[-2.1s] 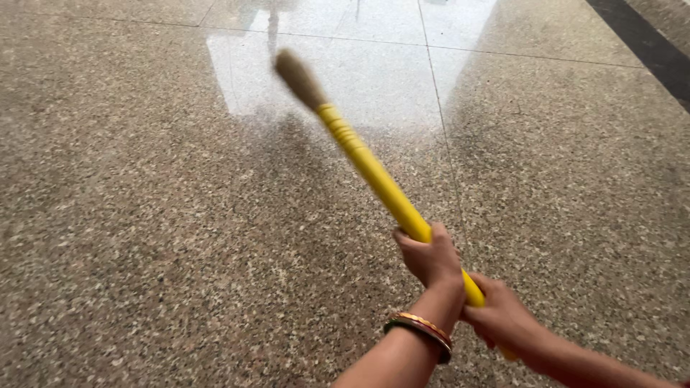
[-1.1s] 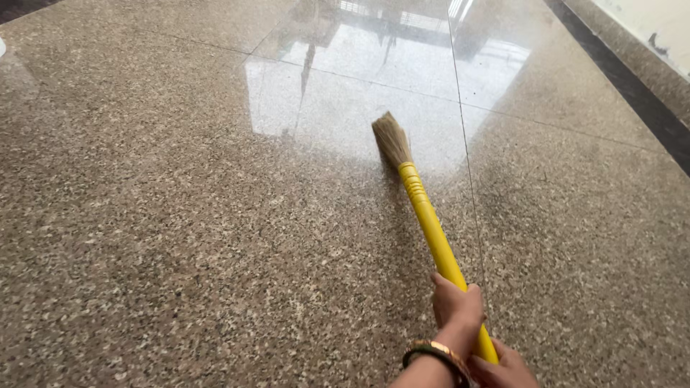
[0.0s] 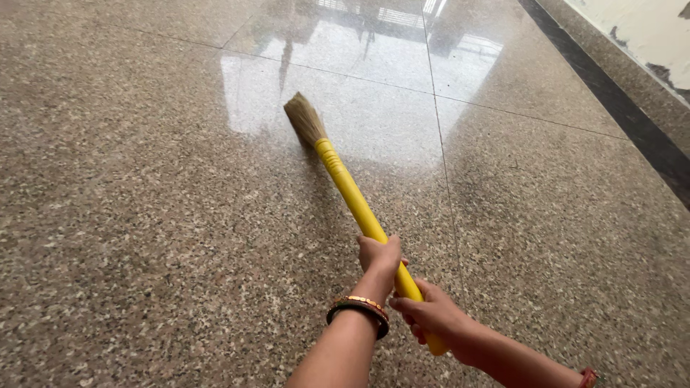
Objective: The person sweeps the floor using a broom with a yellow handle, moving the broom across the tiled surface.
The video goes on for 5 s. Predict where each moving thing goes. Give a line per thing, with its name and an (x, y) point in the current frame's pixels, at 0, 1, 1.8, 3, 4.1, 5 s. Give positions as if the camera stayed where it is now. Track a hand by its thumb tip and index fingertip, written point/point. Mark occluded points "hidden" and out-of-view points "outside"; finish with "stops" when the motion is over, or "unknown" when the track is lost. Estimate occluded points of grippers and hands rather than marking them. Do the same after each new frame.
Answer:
grass broom with yellow handle: (362, 213) (360, 210) (368, 219) (362, 222) (268, 217) (334, 223)
left hand: (394, 237)/(373, 239) (398, 247)/(383, 251) (405, 257)/(395, 261) (400, 254)/(387, 258) (316, 228)/(306, 234) (362, 258)/(348, 261)
right hand: (392, 302)/(399, 300) (396, 309)/(402, 321) (405, 312)/(404, 319) (405, 313)/(409, 313) (344, 292)/(345, 269) (351, 320)/(356, 325)

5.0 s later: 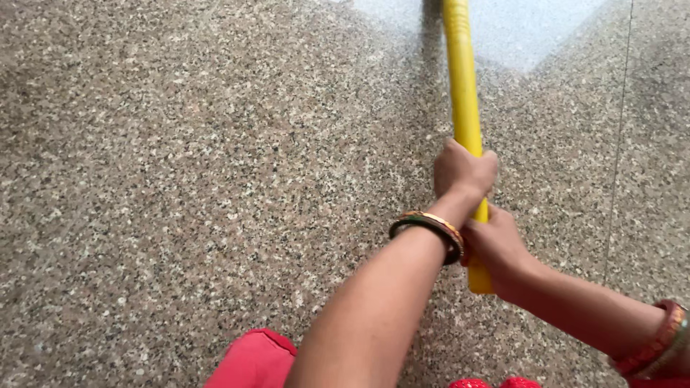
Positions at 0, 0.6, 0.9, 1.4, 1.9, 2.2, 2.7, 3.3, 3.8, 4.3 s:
grass broom with yellow handle: (465, 102) (311, 75) (398, 86) (501, 123) (566, 150) (539, 116) (466, 140) (567, 139) (577, 136) (451, 109)
left hand: (484, 155)/(462, 154) (373, 109)/(354, 119) (431, 133)/(409, 135) (517, 181)/(486, 170) (575, 202)/(550, 194) (567, 184)/(541, 175) (520, 194)/(500, 190) (596, 202)/(571, 196) (599, 194)/(573, 188) (509, 165)/(489, 167)
right hand: (453, 217)/(455, 222) (392, 188)/(399, 184) (421, 211)/(423, 214) (479, 239)/(480, 254) (524, 255)/(522, 269) (526, 257)/(529, 264) (504, 266)/(520, 271) (549, 265)/(554, 272) (561, 264)/(564, 269) (503, 238)/(508, 230)

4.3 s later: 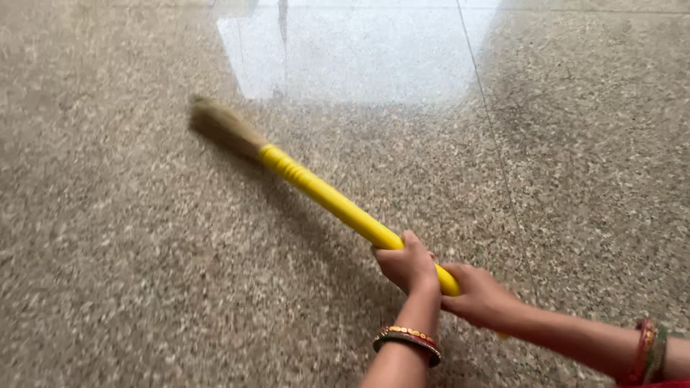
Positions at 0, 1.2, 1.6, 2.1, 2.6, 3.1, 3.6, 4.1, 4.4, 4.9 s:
grass broom with yellow handle: (341, 207) (277, 216) (313, 197) (388, 179) (379, 215) (518, 265) (628, 209) (585, 164) (558, 176) (562, 167)
left hand: (405, 233)/(394, 238) (357, 226)/(351, 229) (369, 219)/(364, 225) (433, 218)/(427, 225) (445, 237)/(452, 248) (604, 303)/(601, 320) (647, 225)/(658, 144) (577, 183)/(537, 138) (624, 177)/(523, 178) (568, 169)/(530, 173)
right hand: (431, 298)/(435, 286) (399, 278)/(396, 257) (393, 284)/(396, 272) (433, 290)/(439, 285) (529, 332)/(527, 317) outside outside outside (676, 275)/outside outside/(642, 275)

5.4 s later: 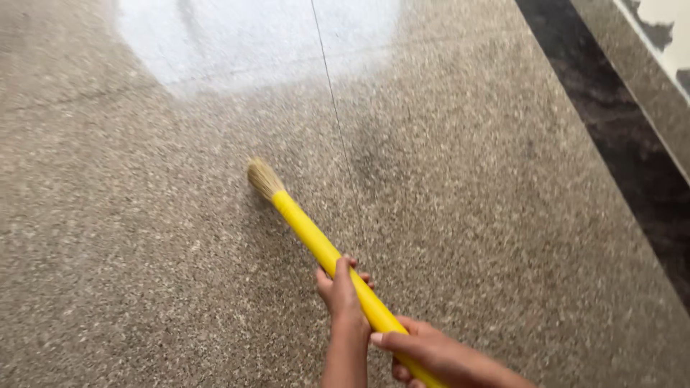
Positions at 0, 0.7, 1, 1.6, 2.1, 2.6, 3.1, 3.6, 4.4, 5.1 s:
grass broom with yellow handle: (329, 257) (329, 323) (402, 262) (312, 326) (406, 327) (393, 254) (288, 375) (397, 274) (380, 387) (529, 334)
left hand: (346, 257)/(339, 258) (352, 327)/(331, 337) (433, 284)/(393, 280) (344, 333)/(312, 333) (439, 330)/(400, 333) (415, 271)/(382, 270) (330, 379)/(307, 376) (423, 307)/(375, 277) outside (583, 378)/(495, 338)
right hand: (376, 340)/(374, 334) (410, 376)/(403, 353) (469, 335)/(465, 340) outside outside (449, 331)/(446, 319) outside (419, 350)/(411, 358) outside outside

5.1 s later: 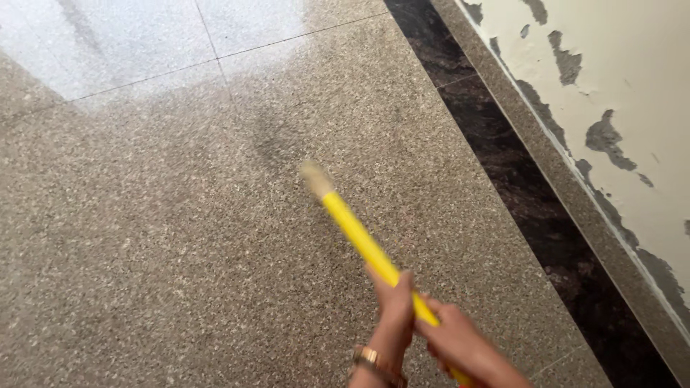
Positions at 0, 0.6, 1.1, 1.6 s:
grass broom with yellow handle: (379, 261) (421, 315) (448, 265) (336, 279)
left hand: (407, 278)/(364, 268) (461, 330)/(416, 335) (477, 285)/(431, 272) (364, 284)/(326, 288)
right hand: (411, 319)/(412, 305) (486, 370)/(483, 366) (489, 332)/(485, 317) (384, 320)/(384, 320)

